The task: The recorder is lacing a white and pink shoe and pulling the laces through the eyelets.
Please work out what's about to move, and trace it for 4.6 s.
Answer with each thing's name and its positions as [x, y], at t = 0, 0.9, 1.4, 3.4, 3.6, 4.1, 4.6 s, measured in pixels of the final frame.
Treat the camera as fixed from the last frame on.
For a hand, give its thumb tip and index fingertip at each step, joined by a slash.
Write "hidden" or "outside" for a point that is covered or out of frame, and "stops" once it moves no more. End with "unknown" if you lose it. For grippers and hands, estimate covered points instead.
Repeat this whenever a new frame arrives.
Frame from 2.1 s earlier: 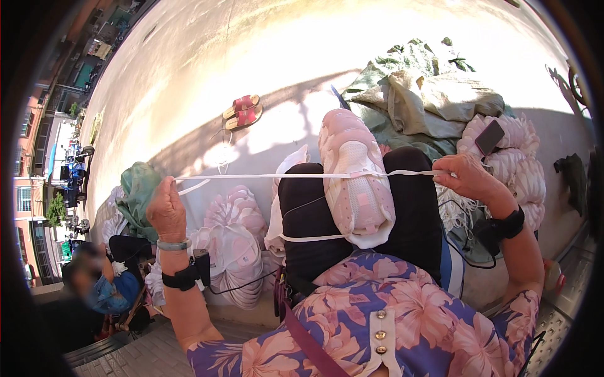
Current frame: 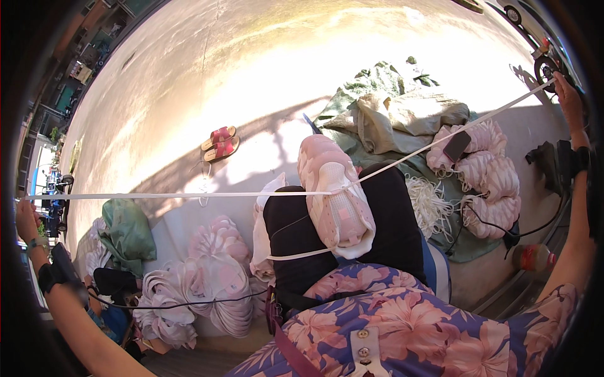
white shoelace: [340, 189] [333, 194] [333, 193] [325, 194] [322, 194] stops
right hand: [555, 78]/[554, 68] [348, 185]/[348, 191] [346, 186]/[347, 183] [345, 193]/[351, 190] [335, 217]/[334, 206] [334, 216]/[325, 202] [334, 215]/[325, 201]

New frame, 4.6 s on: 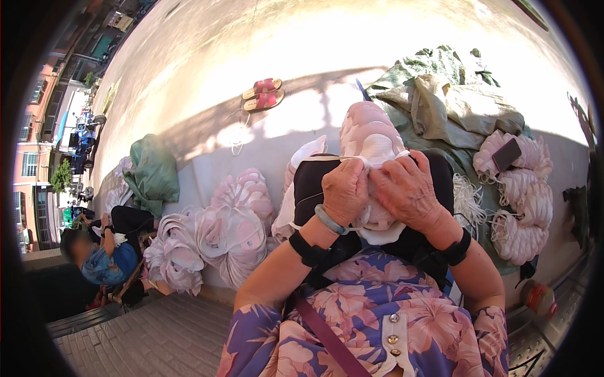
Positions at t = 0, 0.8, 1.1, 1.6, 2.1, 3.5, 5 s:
white shoelace: [368, 164] [359, 167] [364, 164] [357, 170] [357, 175] [374, 176] [372, 173]
left hand: [366, 167]/[362, 169] [360, 192]/[353, 163] [360, 183]/[353, 174] [352, 188]/[348, 177] [355, 187]/[351, 173] [350, 183]/[352, 155] [346, 168]/[348, 159]
right hand: [380, 193]/[374, 175] [374, 181]/[375, 180] [374, 174]/[374, 172] [366, 180]/[368, 174] [366, 175]/[371, 175] [404, 197]/[411, 203] [403, 200]/[406, 185]

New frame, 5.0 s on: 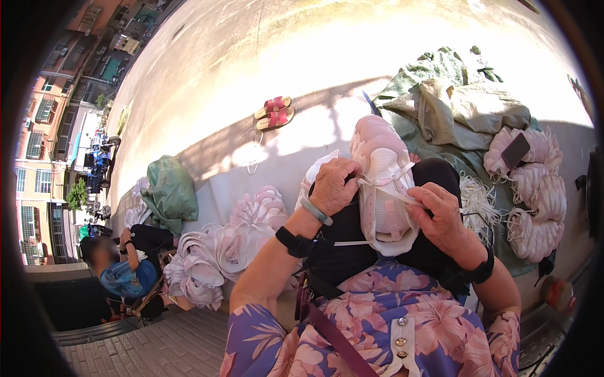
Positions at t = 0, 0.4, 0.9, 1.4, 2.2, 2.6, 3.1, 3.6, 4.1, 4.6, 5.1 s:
white shoelace: [380, 185] [379, 184] [384, 188] [388, 192] [378, 186] [380, 190] [392, 182] [391, 177] [399, 173] [372, 180] [374, 185]
left hand: [356, 181]/[357, 173] [357, 167]/[361, 160] [353, 163]/[361, 160] [374, 185]/[373, 171] [359, 199]/[352, 176] [360, 200]/[352, 176] [383, 185]/[367, 153] [385, 182]/[375, 159] [394, 181]/[391, 179] [256, 245]/[255, 248] [185, 242]/[191, 246]
right hand: [411, 208]/[413, 194] [410, 208]/[410, 199] [432, 226]/[435, 227] [469, 245]/[472, 246] [409, 218]/[411, 214] [391, 223]/[405, 176] [400, 204]/[404, 174] [406, 191]/[402, 180] [405, 185]/[403, 177] [407, 197]/[416, 182] [404, 170]/[409, 161]

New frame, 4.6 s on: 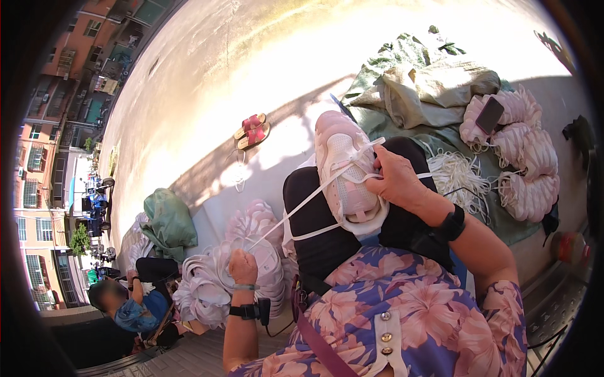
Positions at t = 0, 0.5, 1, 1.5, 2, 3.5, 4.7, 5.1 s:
white shoelace: [340, 172] [337, 174] [330, 176] [338, 179] [342, 180] [322, 213] [339, 186] [343, 193]
white and pink shoe upper: [354, 183] [355, 181] [354, 183] [353, 187] [349, 198] stops
left hand: [248, 253]/[247, 257] [181, 256]/[187, 260] [135, 271]/[145, 276] [168, 299]/[175, 304] [318, 225]/[307, 211] [273, 228]/[278, 218] [335, 188]/[339, 191] [337, 193]/[341, 199]
right hand: [372, 179]/[379, 164] [365, 155]/[371, 147] [371, 148]/[369, 150] [365, 163]/[364, 157] [373, 205]/[377, 173] [563, 152]/[548, 123] [346, 188]/[340, 183] [345, 195]/[340, 194]

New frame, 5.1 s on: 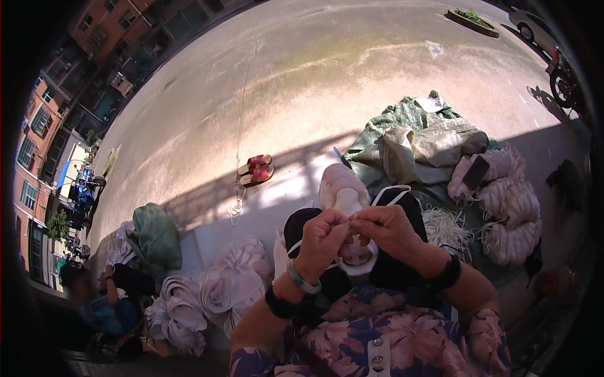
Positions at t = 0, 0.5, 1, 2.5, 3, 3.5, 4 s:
white shoelace: [351, 222] [354, 226] [379, 252] [357, 239] [361, 241] [355, 240] [352, 237]
left hand: [347, 221]/[349, 228] [353, 228]/[351, 229] [389, 275]/[395, 259] [398, 280]/[391, 280] [396, 279]/[388, 279] [394, 282]/[389, 280] [393, 294]/[393, 287]
right hand: [354, 224]/[348, 224] [358, 229]/[356, 236] [469, 155]/[463, 159] [352, 218]/[350, 214] [351, 209]/[354, 206] [350, 210]/[350, 208] [348, 214]/[342, 209]

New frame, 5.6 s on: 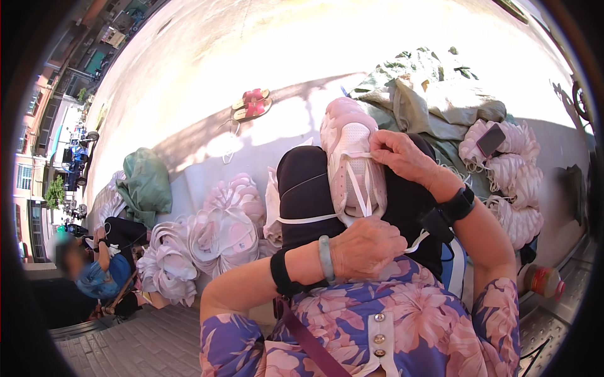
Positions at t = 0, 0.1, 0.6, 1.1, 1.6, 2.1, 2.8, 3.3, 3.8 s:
white shoelace: [359, 184] [360, 183] [360, 187] [362, 188] [368, 199] [375, 190] [373, 181] [362, 165] [362, 167]
left hand: [395, 257]/[395, 252] [394, 256]/[395, 251] [395, 252]/[397, 246] [402, 257]/[405, 253] [396, 299]/[411, 292] [431, 297]/[431, 290] [381, 294]/[388, 283] [218, 211]/[223, 217] [331, 186]/[335, 170]
right hand: [374, 152]/[381, 153] [374, 152]/[382, 153] [347, 137]/[371, 148] [345, 136]/[367, 139] [347, 136]/[369, 142] [386, 185]/[381, 180] [421, 192]/[422, 188] [474, 175]/[478, 180] [398, 175]/[394, 161]

